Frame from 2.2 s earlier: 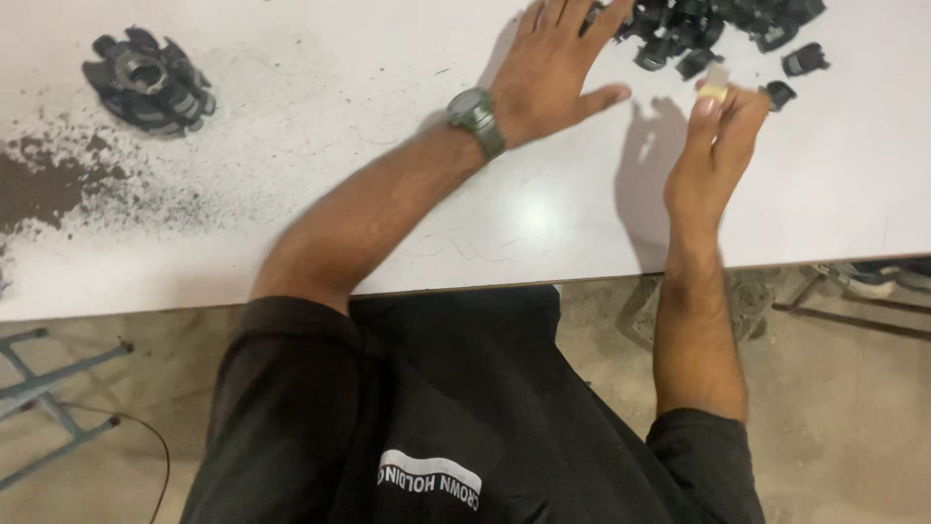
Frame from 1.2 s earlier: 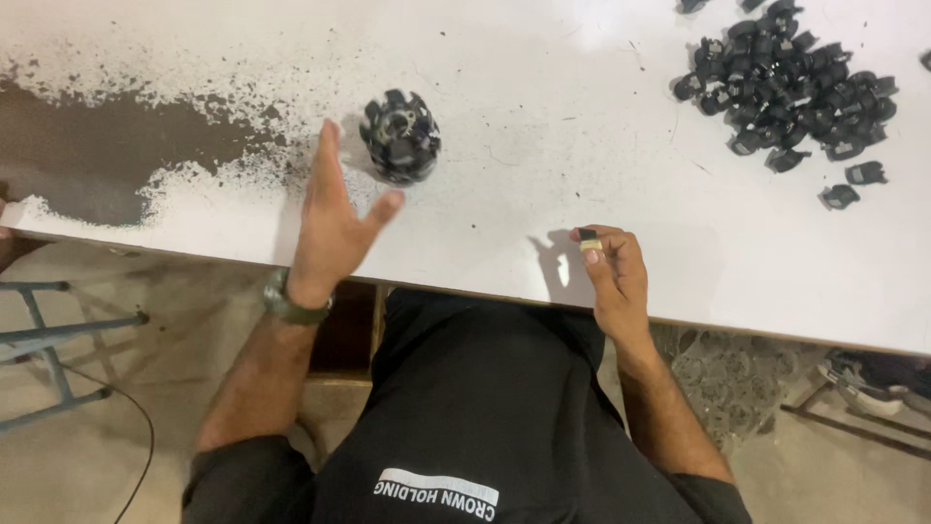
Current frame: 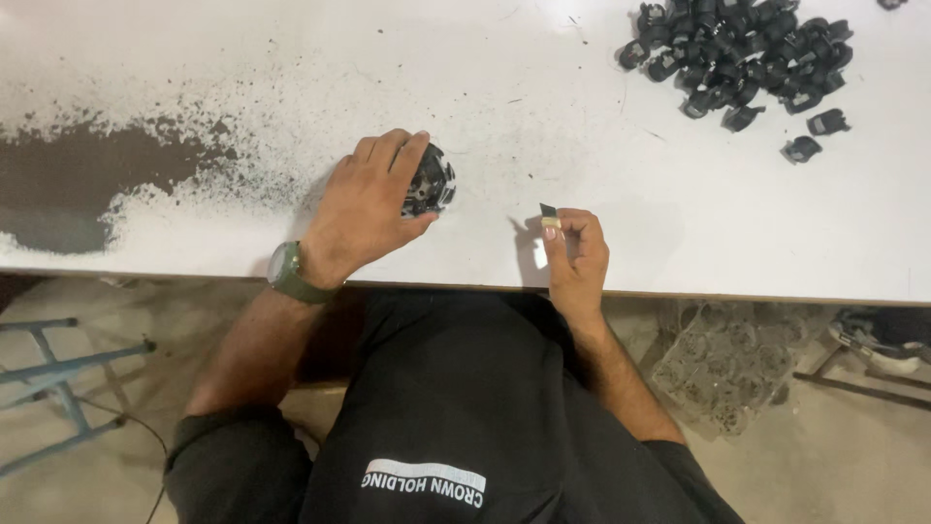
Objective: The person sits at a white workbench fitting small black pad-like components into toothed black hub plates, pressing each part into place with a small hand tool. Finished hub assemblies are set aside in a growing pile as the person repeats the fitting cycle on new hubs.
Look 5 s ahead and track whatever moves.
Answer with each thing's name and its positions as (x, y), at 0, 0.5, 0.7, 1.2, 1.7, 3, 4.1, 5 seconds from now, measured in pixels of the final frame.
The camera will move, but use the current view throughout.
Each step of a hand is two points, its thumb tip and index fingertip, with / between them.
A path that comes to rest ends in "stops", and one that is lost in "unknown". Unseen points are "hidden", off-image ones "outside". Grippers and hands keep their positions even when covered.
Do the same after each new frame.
small blade with taped grip: (550, 218) (583, 237) (561, 251) (543, 273) (545, 270) (556, 272) (539, 280) (537, 278)
toothed black hub plate: (419, 180) (520, 236) (535, 215) (518, 228) (520, 226) (517, 227) (525, 245) (515, 247)
left hand: (427, 219)/(417, 136) (522, 284)/(532, 197) (521, 259)/(529, 233) (513, 253)/(508, 238) (521, 261)/(518, 250) (516, 237)/(509, 213) (508, 243)/(512, 233) (505, 261)/(505, 243)
right hand: (551, 222)/(553, 221) (581, 247)/(603, 234) (558, 262)/(577, 247) (531, 268)/(542, 257) (531, 264)/(541, 249) (544, 260)/(554, 250) (528, 272)/(537, 264) (528, 272)/(534, 264)

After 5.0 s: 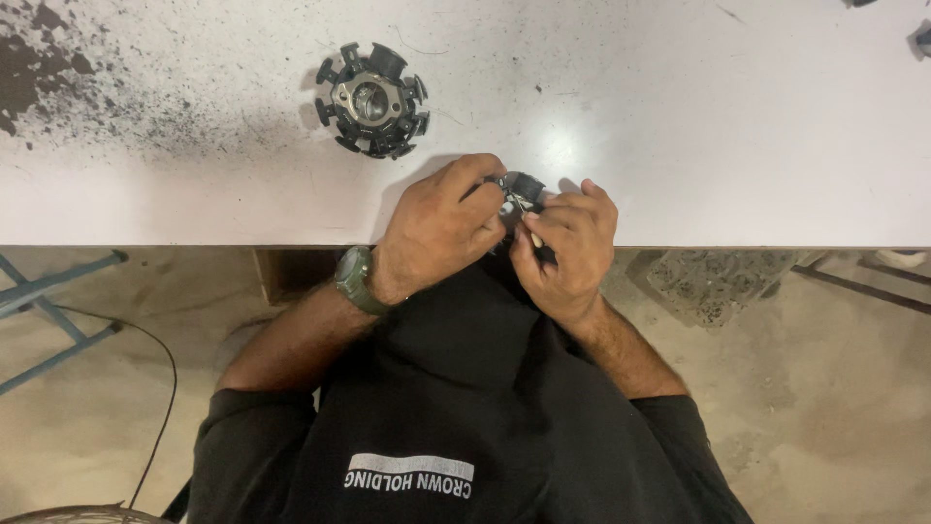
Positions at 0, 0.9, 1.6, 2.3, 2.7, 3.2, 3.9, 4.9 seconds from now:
small blade with taped grip: (534, 237) (616, 180) (555, 231) (538, 239) (532, 237) (545, 235) (536, 234) (550, 229)
toothed black hub plate: (506, 208) (584, 183) (686, 143) stops
toothed black hub plate: (370, 100) (370, 100) (497, 204) (496, 203) (493, 203) (495, 204) (495, 201) (502, 205)
left hand: (493, 216)/(494, 197) (427, 132)/outside (505, 224)/(495, 174) (507, 216)/(503, 191) (496, 204)/(491, 193) (501, 208)/(494, 198) (495, 203)/(493, 191) (499, 195)/(495, 183)
right hand: (522, 225)/(531, 222) (600, 170)/(616, 157) (543, 220)/(558, 212) (525, 226)/(537, 221) (519, 223)/(528, 215) (526, 225)/(542, 217) (525, 225)/(531, 218) (535, 217)/(547, 210)

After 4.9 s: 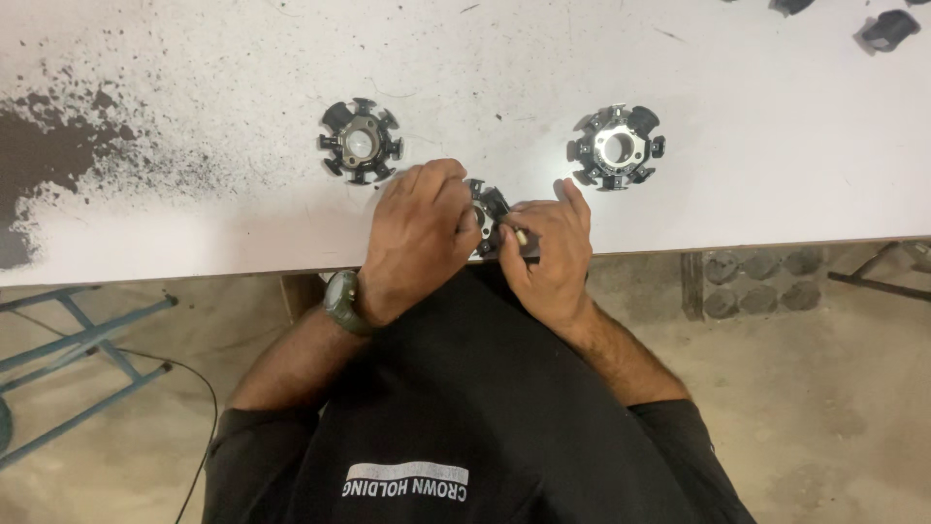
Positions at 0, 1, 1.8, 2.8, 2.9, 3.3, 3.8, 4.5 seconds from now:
small blade with taped grip: (521, 237) (508, 255) (508, 261) (499, 242) (524, 238) (616, 168) (507, 219) (503, 240)
toothed black hub plate: (473, 218) (474, 230) (478, 231) (476, 229) (496, 225) (574, 157) stops
toothed black hub plate: (359, 141) (359, 141) (359, 141) (359, 141) (359, 141) (408, 156) (458, 212) (463, 214)
left hand: (470, 210)/(463, 199) (467, 219)/(466, 207) (458, 224)/(456, 218) (450, 232)/(442, 225) (404, 213)/(391, 199) (424, 193)/(396, 90) (468, 229)/(448, 199) (463, 219)/(458, 201)
right hand: (507, 228)/(514, 220) (496, 243)/(500, 238) (497, 245)/(502, 241) (497, 232)/(494, 224) (515, 224)/(517, 218) (602, 166)/(613, 157) (496, 211)/(499, 201) (492, 230)/(495, 222)

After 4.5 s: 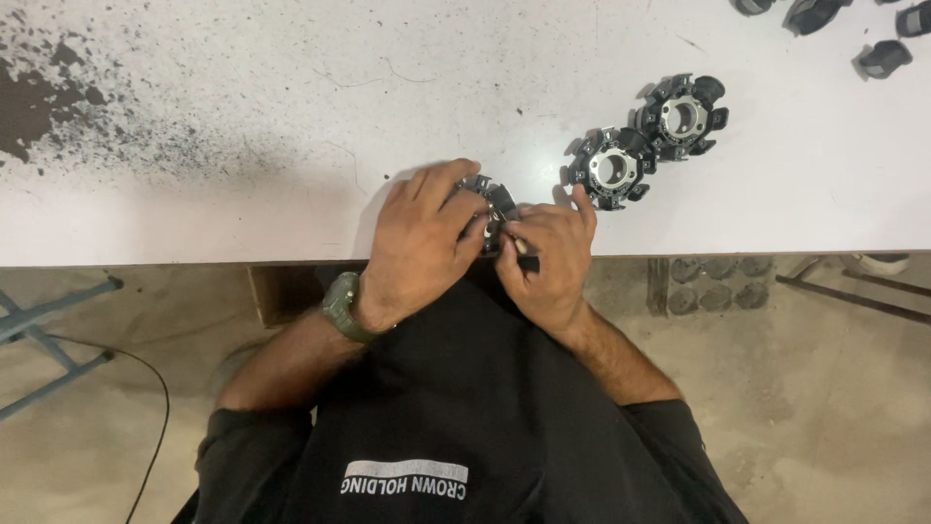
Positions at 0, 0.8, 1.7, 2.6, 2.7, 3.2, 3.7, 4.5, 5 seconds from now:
left hand: (480, 220)/(478, 203) (480, 214)/(474, 207) (477, 217)/(469, 212) (462, 203)/(462, 184) (469, 209)/(464, 193) (461, 203)/(466, 195) (474, 208)/(468, 195) (480, 234)/(477, 221) (473, 219)/(471, 207)

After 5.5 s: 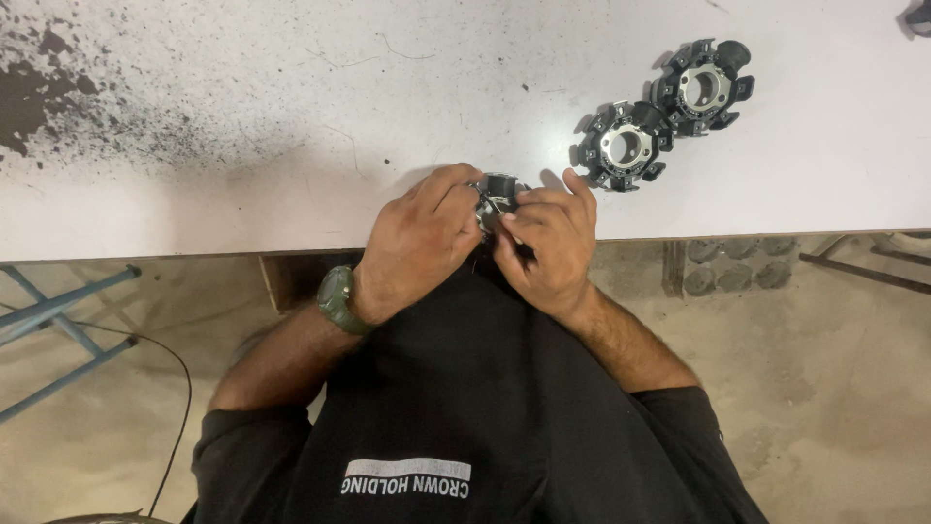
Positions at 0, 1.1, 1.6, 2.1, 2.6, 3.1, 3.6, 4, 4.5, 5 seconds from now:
small blade with taped grip: (514, 237) (557, 142) (557, 142) (557, 142) (557, 142) (557, 142) (555, 156) (525, 166) (378, 132) (358, 178)
toothed black hub plate: (490, 213) (505, 162) (505, 162) (505, 162) (505, 162) (561, 147) (569, 150) (539, 170) (551, 155) (655, 168)
left hand: (466, 211)/(467, 196) (493, 97)/(497, 58) (484, 98)/(484, 71) (468, 93)/(465, 67) (559, 225)/(578, 98) (568, 214)/(570, 96) (529, 174)/(550, 129) (499, 179)/(517, 142) (368, 132)/(366, 110) (336, 167)/(333, 145)

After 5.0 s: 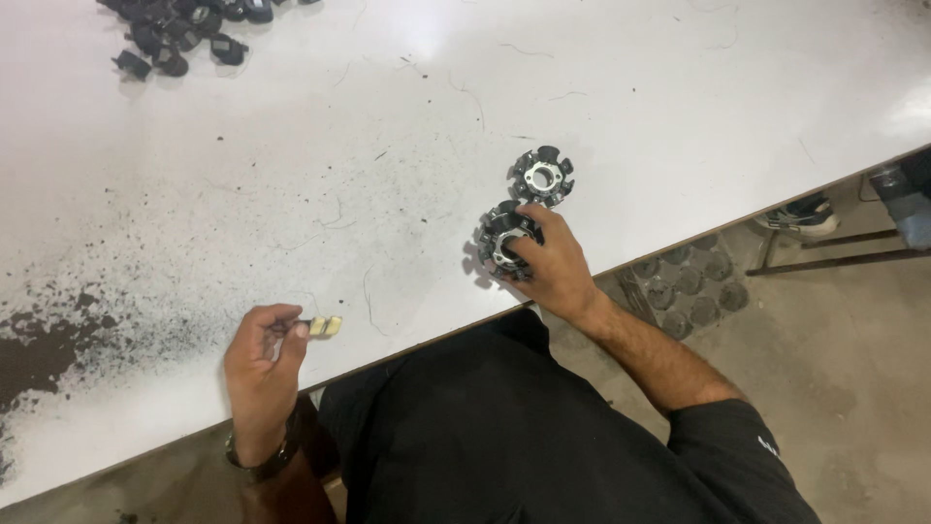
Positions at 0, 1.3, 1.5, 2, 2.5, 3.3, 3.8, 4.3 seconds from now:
small blade with taped grip: (320, 326) (366, 330) (440, 321) (616, 59) (248, 241) (480, 238) (462, 262) (466, 270)
toothed black hub plate: (511, 243) (885, 45) (885, 45) hidden hidden hidden hidden hidden
small black component: hidden hidden hidden hidden outside (19, 269) (438, 295) (448, 290)
left hand: (303, 326)/(297, 310) (343, 329)/(339, 313) (428, 318)/(421, 292) (381, 131)/(340, 87) (382, 384)/(364, 315) (66, 248)/(24, 244) (438, 313)/(440, 286) (442, 316)/(437, 310)
right hand: (495, 267)/(509, 244) (541, 225)/(546, 195) (448, 339)/(438, 312) (604, 47)/(603, 48) (244, 243)/(201, 201) (483, 246)/(485, 236) (473, 298)/(461, 275) (453, 312)/(458, 280)

